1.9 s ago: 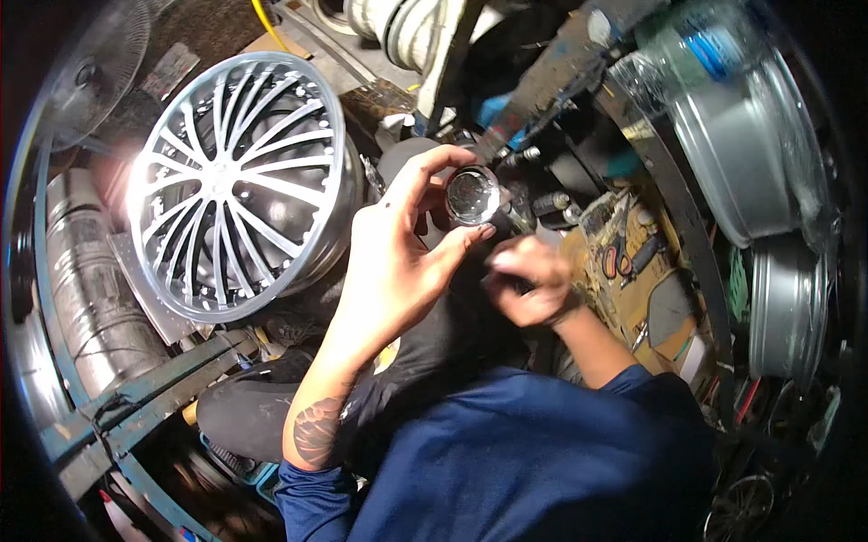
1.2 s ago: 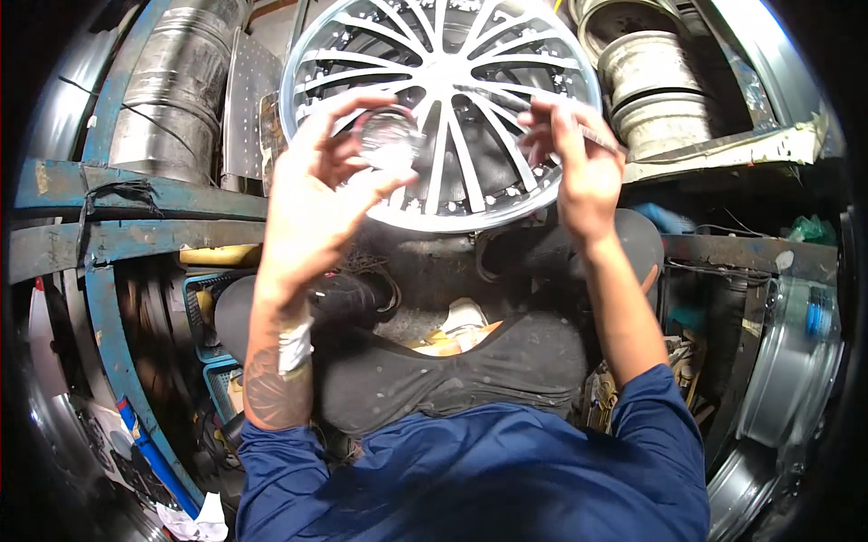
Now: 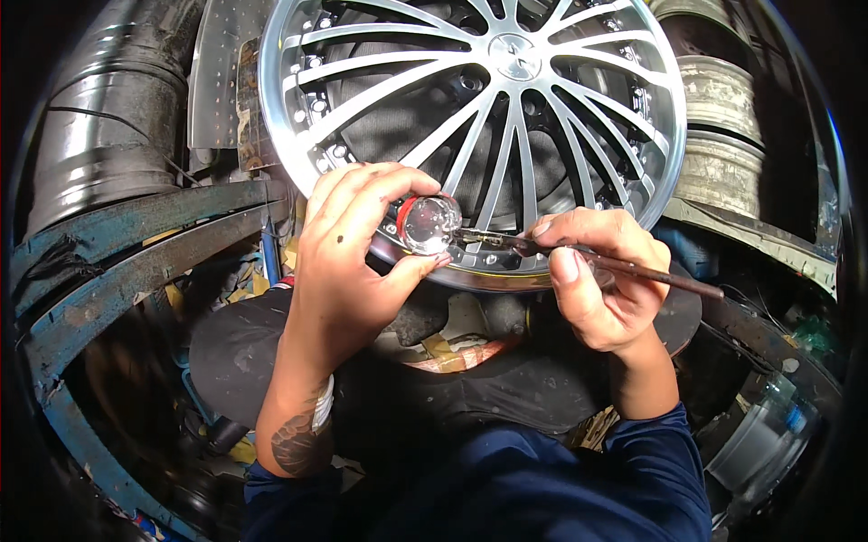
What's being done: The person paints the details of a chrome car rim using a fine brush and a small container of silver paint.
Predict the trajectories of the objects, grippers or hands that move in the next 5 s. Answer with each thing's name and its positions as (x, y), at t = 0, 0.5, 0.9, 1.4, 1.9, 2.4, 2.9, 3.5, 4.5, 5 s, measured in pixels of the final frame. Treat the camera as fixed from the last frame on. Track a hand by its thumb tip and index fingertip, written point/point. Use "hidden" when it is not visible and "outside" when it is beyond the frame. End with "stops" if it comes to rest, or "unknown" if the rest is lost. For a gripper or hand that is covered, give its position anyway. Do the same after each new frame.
small red-sided silver paint container: (427, 224) (427, 223) (414, 206) (387, 187) (386, 189) (386, 190) (387, 192) (392, 195) (407, 203) (395, 193)
fine brush with dark handle: (583, 257) (577, 245) (576, 205) (535, 212) (520, 218) (519, 222) (518, 222) (527, 218) (548, 234) (543, 213)
left hand: (424, 252)/(418, 188) (426, 249)/(421, 188) (415, 233)/(413, 178) (388, 215)/(375, 150) (385, 216)/(372, 152) (384, 219)/(373, 153) (386, 219)/(373, 155) (389, 224)/(381, 161) (405, 229)/(402, 169) (391, 221)/(390, 161)
right hand: (546, 253)/(546, 236) (540, 237)/(544, 221) (590, 196)/(572, 187) (505, 209)/(505, 209) (492, 217)/(493, 217) (489, 219)/(491, 216) (489, 221)/(492, 219) (498, 216)/(497, 213) (530, 231)/(523, 209) (511, 209)/(508, 210)

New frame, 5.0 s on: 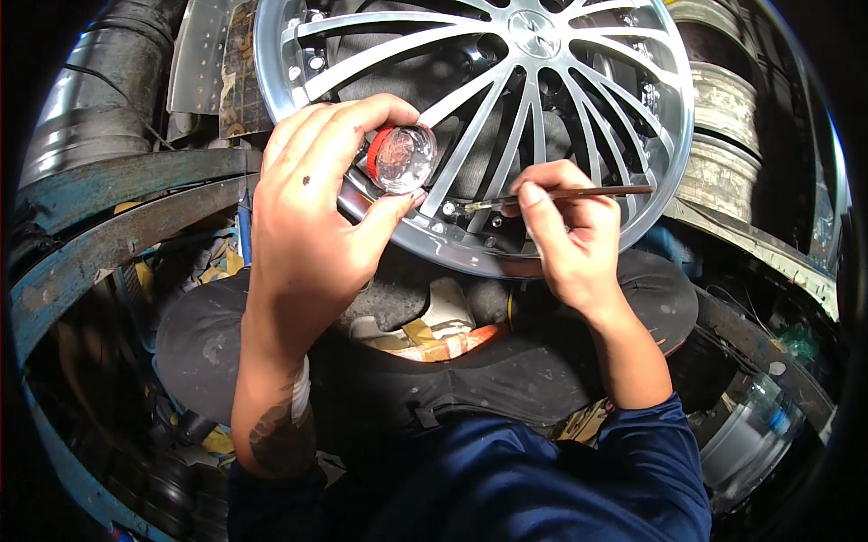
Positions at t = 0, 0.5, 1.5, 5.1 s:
small red-sided silver paint container: (401, 157) (400, 161) (401, 164) (657, 189)
fine brush with dark handle: (556, 195) (533, 202) hidden (698, 265)
right hand: (524, 188)/(518, 190) (498, 196)/(498, 196) unknown

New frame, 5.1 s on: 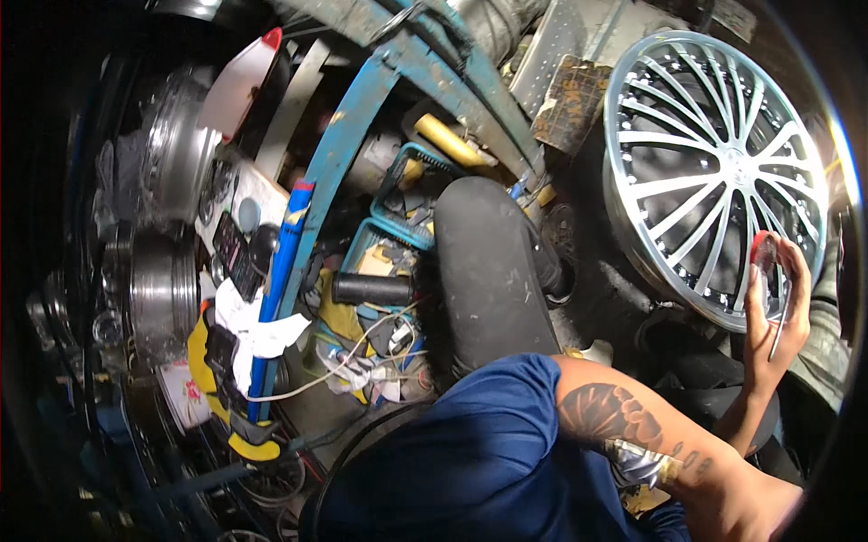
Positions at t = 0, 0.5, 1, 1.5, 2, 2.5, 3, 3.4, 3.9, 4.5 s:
small red-sided silver paint container: (765, 251) (762, 248) (757, 240) (732, 249) (676, 194) (569, 121) (573, 126) (570, 70) (566, 58) (656, 187)
fine brush with dark handle: (783, 314) (782, 303) (775, 305) (748, 277) (778, 248) (778, 204) (778, 214) (766, 223) (781, 220) (771, 243)
right hand: (763, 270)/(786, 238) (762, 265)/(784, 233) (749, 263)/(773, 229) (726, 271)/(757, 234) (767, 241)/(780, 213) (773, 223)/(775, 190) (774, 211)/(779, 192) (763, 223)/(767, 201) (777, 214)/(785, 189) (785, 244)/(758, 222)

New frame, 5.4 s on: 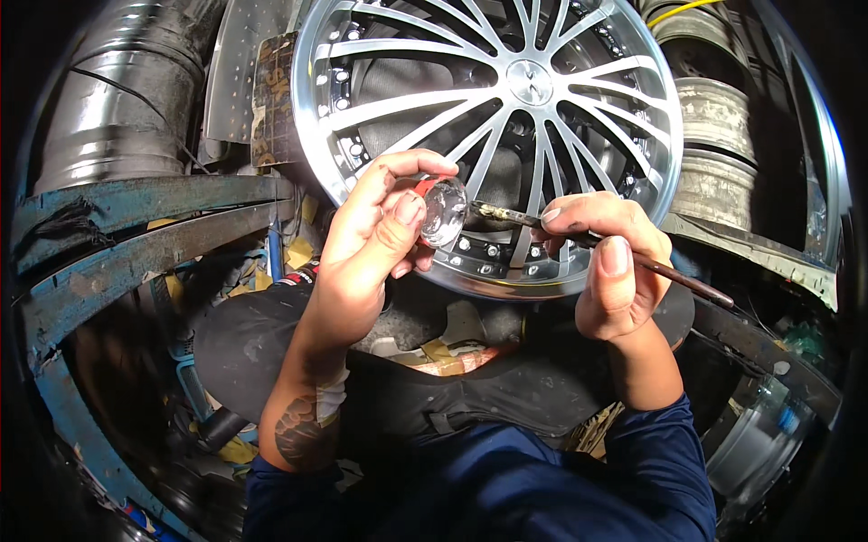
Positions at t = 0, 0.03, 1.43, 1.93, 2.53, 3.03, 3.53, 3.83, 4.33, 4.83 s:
small red-sided silver paint container: (441, 210) (440, 210) (341, 176) (342, 178) (342, 178) (346, 179) (349, 179) (352, 180) stops
fine brush with dark handle: (599, 241) (598, 241) (484, 211) (485, 215) (487, 215) (487, 219) (486, 222) (490, 222) (486, 235) (491, 247)
left hand: (414, 189)/(443, 164) (415, 189)/(444, 165) (269, 152)/(347, 123) (261, 155)/(343, 122) (259, 154)/(340, 121) (264, 153)/(345, 123) (265, 154)/(347, 124) (268, 157)/(351, 126) (281, 151)/(355, 128) (287, 151)/(360, 135)
right hand: (592, 244)/(551, 218) (592, 242)/(551, 217) (456, 208)/(451, 209) (454, 213)/(450, 212) (454, 213)/(450, 210) (453, 214)/(452, 210) (451, 220)/(450, 212) (455, 218)/(452, 211) (466, 232)/(454, 220) (467, 239)/(452, 224)

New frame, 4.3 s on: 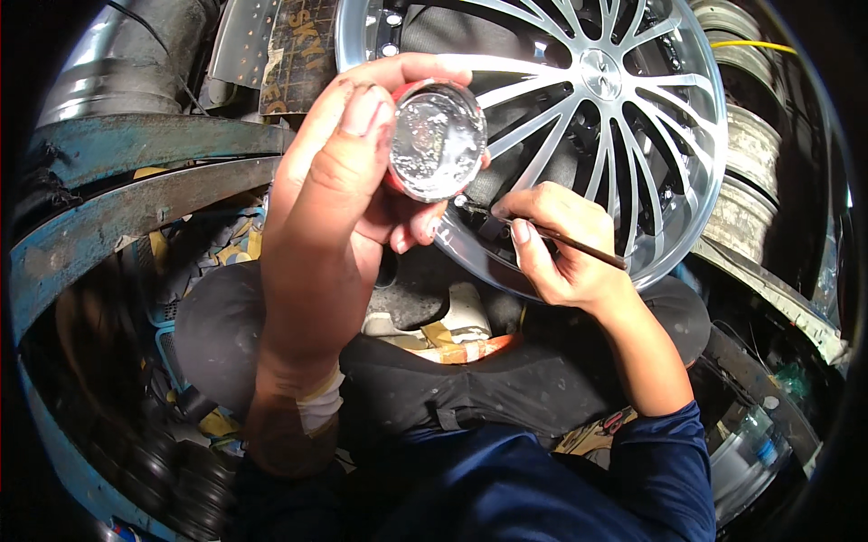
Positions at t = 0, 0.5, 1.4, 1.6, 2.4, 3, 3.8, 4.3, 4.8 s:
small red-sided silver paint container: (435, 141) (446, 145) (453, 151) (478, 161) (550, 246) (544, 237) (500, 184) (501, 188) (505, 191)
fine brush with dark handle: (545, 232) (547, 246) (607, 214) (650, 210) (676, 301) (675, 276) (591, 238) (581, 241) (586, 243)
left hand: (351, 82)/(440, 78) (363, 83)/(447, 88) (386, 97)/(459, 91) (417, 116)/(474, 103) (552, 236)/(539, 188) (541, 227)/(532, 180) (478, 160)/(483, 120) (483, 166)/(480, 120) (485, 169)/(482, 125)
right hand: (522, 223)/(513, 209) (520, 231)/(509, 213) (612, 205)/(580, 195) (669, 205)/(636, 189) (669, 302)/(647, 275) (688, 276)/(662, 256) (569, 231)/(557, 230) (560, 235)/(550, 232) (562, 236)/(555, 232)

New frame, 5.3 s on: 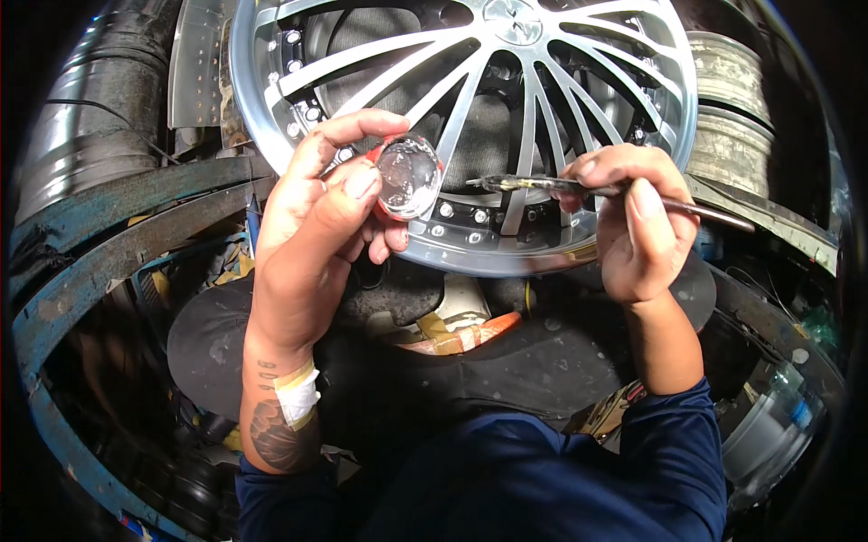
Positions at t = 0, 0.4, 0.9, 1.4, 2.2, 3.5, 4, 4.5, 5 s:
small red-sided silver paint container: (406, 176) (424, 188) (428, 193) (429, 190) (387, 170) (394, 173) (394, 174) (404, 178) (436, 192)
fine brush with dark handle: (610, 192) (595, 227) (593, 228) (601, 221) (525, 211) (523, 210) (523, 211) (599, 173) (606, 204)
left hand: (362, 167)/(387, 124) (397, 187)/(405, 136) (402, 194)/(417, 139) (405, 190)/(416, 137) (348, 164)/(372, 119) (358, 166)/(380, 121) (353, 163)/(378, 120) (366, 174)/(385, 125) (423, 197)/(419, 139)
right hand: (627, 180)/(587, 165) (609, 230)/(567, 201) (589, 232)/(558, 199) (620, 225)/(575, 194) (502, 208)/(491, 203) (495, 206)/(488, 201) (495, 208)/(488, 203) (619, 156)/(577, 153) (614, 203)/(577, 180)

